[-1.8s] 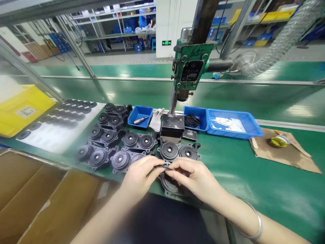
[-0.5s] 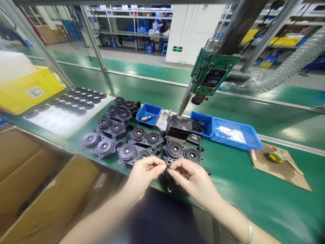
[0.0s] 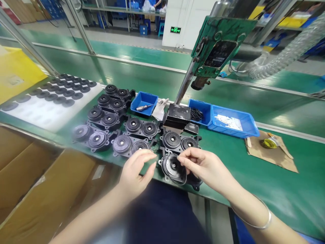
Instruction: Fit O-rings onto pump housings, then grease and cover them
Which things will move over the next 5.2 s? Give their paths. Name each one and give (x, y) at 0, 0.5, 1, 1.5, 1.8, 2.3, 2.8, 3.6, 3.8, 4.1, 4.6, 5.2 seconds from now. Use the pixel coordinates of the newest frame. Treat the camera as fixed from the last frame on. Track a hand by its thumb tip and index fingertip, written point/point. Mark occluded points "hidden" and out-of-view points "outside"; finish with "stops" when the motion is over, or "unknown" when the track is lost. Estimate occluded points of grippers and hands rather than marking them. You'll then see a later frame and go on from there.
black rubber O-ring: hidden hidden hidden hidden hidden hidden hidden hidden hidden hidden (203, 112) (186, 151)
left hand: (153, 164)/(157, 157) (157, 179)/(167, 171) (156, 178)/(167, 172) (155, 178)/(166, 171) (154, 178)/(166, 173) (154, 180)/(168, 176) (156, 182)/(169, 178) (162, 178)/(172, 175) (159, 175)/(169, 174) (159, 173)/(168, 174) (153, 172)/(165, 170) (170, 152)/(170, 135)
right hand: (180, 157)/(181, 163) (179, 157)/(180, 163) (181, 155)/(179, 158) (180, 157)/(171, 155) (186, 159)/(176, 157) (198, 175)/(186, 171) (193, 189)/(181, 178) (200, 150)/(188, 143) (216, 108)/(210, 108) (199, 109)/(202, 110) (209, 104)/(208, 107) (203, 143)/(197, 148)

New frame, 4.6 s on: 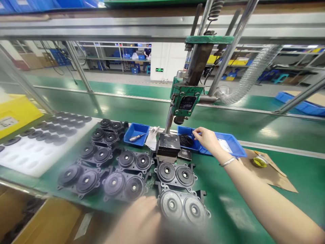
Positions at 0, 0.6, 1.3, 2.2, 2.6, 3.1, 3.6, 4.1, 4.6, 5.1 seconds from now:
black rubber O-ring: (190, 138) (176, 188) (166, 202) (167, 202) (161, 197) (161, 198) (162, 199) (176, 205) (202, 206) (203, 210)
left hand: (148, 219)/(160, 215) (162, 191)/(160, 170) (154, 192)/(156, 186) (160, 199)/(158, 201) (153, 202)/(160, 197) (151, 197)/(156, 193) (152, 198)/(157, 195) (165, 204)/(170, 203) (188, 240)/(202, 231) (188, 232)/(198, 220)
right hand: (193, 131)/(193, 134) (190, 179)/(187, 183) (178, 202)/(178, 206) (175, 194)/(170, 188) (169, 197)/(166, 199) (170, 201)/(168, 204) (172, 202)/(170, 204) (188, 211)/(186, 211) (217, 208)/(212, 197) (218, 206)/(213, 203)

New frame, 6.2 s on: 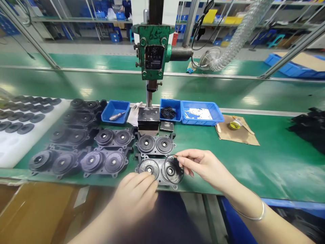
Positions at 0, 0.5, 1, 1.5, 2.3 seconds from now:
left hand: (153, 193)/(158, 186) (160, 192)/(164, 180) (160, 190)/(165, 181) (160, 191)/(166, 182) (161, 194)/(167, 184)
right hand: (177, 159)/(174, 160) (173, 161)/(171, 163) (173, 162)/(166, 161) (188, 168)/(177, 167) (188, 194)/(176, 183)

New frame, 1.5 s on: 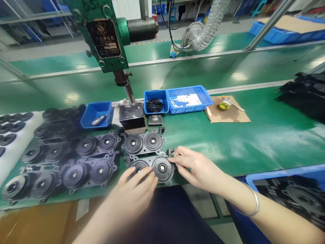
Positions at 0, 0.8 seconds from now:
right hand: (178, 162)/(168, 163) (181, 190)/(167, 182)

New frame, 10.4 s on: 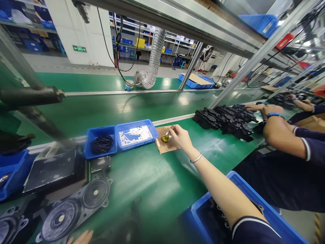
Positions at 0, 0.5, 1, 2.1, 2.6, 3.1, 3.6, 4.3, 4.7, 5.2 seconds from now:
black twin-chamber pump housing: (119, 234) (119, 234) (128, 230) (131, 228) (131, 228) (133, 230) (133, 231) (128, 231) (127, 228) (128, 227)
small wooden-handled brush: (172, 132) (178, 134) (179, 135) (180, 141) (156, 185) (142, 190) (146, 189) (174, 223) (170, 225) outside
right hand: (170, 129)/(171, 132) (179, 126)/(179, 129) (183, 127)/(183, 130) (187, 140)/(189, 139) (165, 175)/(163, 174) (148, 180)/(147, 182) (151, 178)/(151, 181) (181, 220)/(177, 219) (179, 231)/(176, 229) outside

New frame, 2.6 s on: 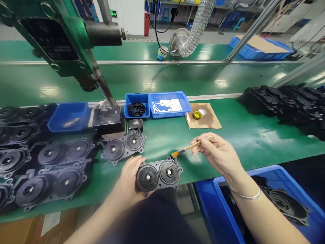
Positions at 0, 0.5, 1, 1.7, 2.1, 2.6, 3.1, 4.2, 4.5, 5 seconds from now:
small wooden-handled brush: (191, 146) (175, 148) (179, 148) (203, 179) (200, 179) (186, 204) (168, 198) (176, 184) (169, 169) (168, 167)
right hand: (203, 139)/(200, 140) (182, 141)/(181, 143) (185, 142)/(184, 144) (212, 179)/(208, 178) (208, 186)/(207, 182) (196, 224)/(188, 219) (181, 230)/(169, 226) (177, 184)/(171, 179) (168, 167)/(165, 167) (166, 166)/(165, 166)

